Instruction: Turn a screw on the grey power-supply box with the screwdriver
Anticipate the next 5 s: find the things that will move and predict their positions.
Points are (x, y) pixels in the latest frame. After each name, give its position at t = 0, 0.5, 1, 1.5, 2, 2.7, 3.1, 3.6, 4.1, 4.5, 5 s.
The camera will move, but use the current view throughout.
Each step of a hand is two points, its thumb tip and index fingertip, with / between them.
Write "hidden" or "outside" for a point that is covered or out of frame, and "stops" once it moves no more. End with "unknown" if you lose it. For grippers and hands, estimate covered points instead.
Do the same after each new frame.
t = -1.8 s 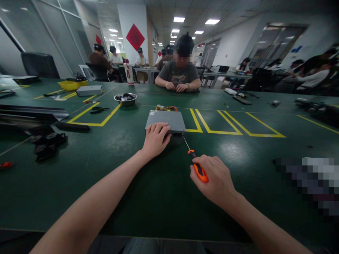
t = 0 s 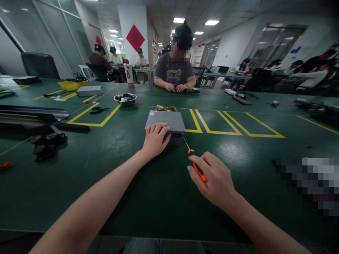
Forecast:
orange and black screwdriver: (193, 156) (193, 156) (193, 156) (194, 155) (194, 156) (192, 156) (186, 157) (182, 157) (178, 156) (180, 154) (177, 155)
right hand: (190, 168)/(190, 160) (191, 167)/(192, 157) (193, 165)/(196, 156) (191, 166)/(194, 157) (194, 166)/(193, 158) (192, 167)/(190, 158) (187, 170)/(184, 162) (183, 168)/(180, 160) (174, 172)/(176, 162) (179, 172)/(177, 165) (176, 174)/(173, 171)

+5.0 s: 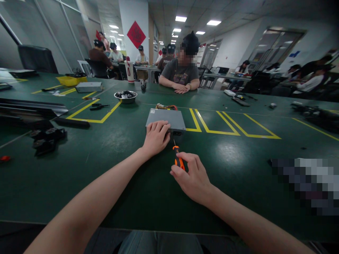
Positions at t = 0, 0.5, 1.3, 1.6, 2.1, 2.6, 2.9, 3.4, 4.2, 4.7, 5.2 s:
right hand: (175, 171)/(173, 167) (177, 170)/(171, 168) (179, 170)/(173, 166) (178, 172)/(175, 170) (182, 172)/(176, 167) (185, 168)/(181, 163) (184, 169)/(180, 169) (185, 168)/(180, 166) (186, 167)/(181, 162) stops

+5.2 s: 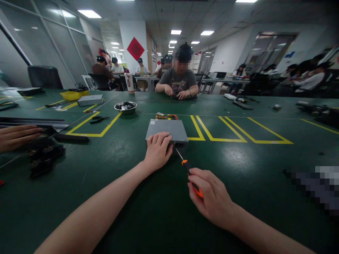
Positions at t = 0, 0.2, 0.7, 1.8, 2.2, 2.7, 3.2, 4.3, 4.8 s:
orange and black screwdriver: (187, 167) (185, 168) (185, 168) (187, 167) (185, 167) (186, 167) (184, 168) (195, 172) (199, 167)
right hand: (193, 185)/(187, 180) (189, 191)/(183, 186) (188, 188)/(183, 185) (189, 186)/(187, 176) (188, 187)/(185, 184) (190, 186)/(183, 185) (186, 189)/(181, 190) (197, 189)/(195, 191) (201, 183)/(197, 185)

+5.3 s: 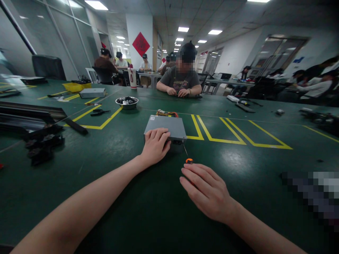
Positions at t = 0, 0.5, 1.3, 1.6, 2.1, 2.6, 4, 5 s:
right hand: (188, 187)/(180, 183) (192, 180)/(188, 173) (188, 184)/(185, 184) (187, 183)/(185, 176) (186, 183)/(189, 179) (188, 184)/(189, 182) (189, 181)/(184, 179) (195, 177)/(195, 168)

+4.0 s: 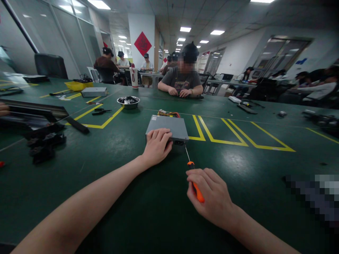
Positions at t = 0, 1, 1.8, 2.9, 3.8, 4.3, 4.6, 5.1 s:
orange and black screwdriver: (192, 169) (197, 166) (194, 166) (191, 168) (191, 169) (185, 171) (183, 170) (181, 168)
right hand: (191, 183)/(186, 180) (197, 179)/(198, 169) (195, 184)/(190, 183) (191, 186)/(188, 186) (190, 185)/(186, 185) (186, 190)/(179, 185) (184, 188)/(178, 182) (175, 195)/(176, 177)

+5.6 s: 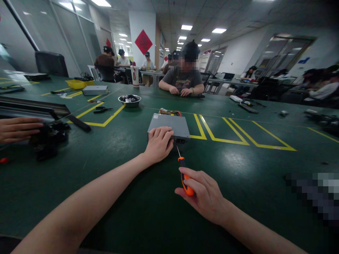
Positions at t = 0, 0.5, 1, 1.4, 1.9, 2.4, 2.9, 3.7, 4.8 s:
right hand: (180, 192)/(183, 183) (183, 190)/(175, 184) (188, 187)/(180, 183) (183, 188)/(177, 183) (188, 184)/(180, 178) (188, 186)/(180, 181) (186, 187)/(178, 182) (189, 183)/(180, 178) (184, 185)/(176, 181)

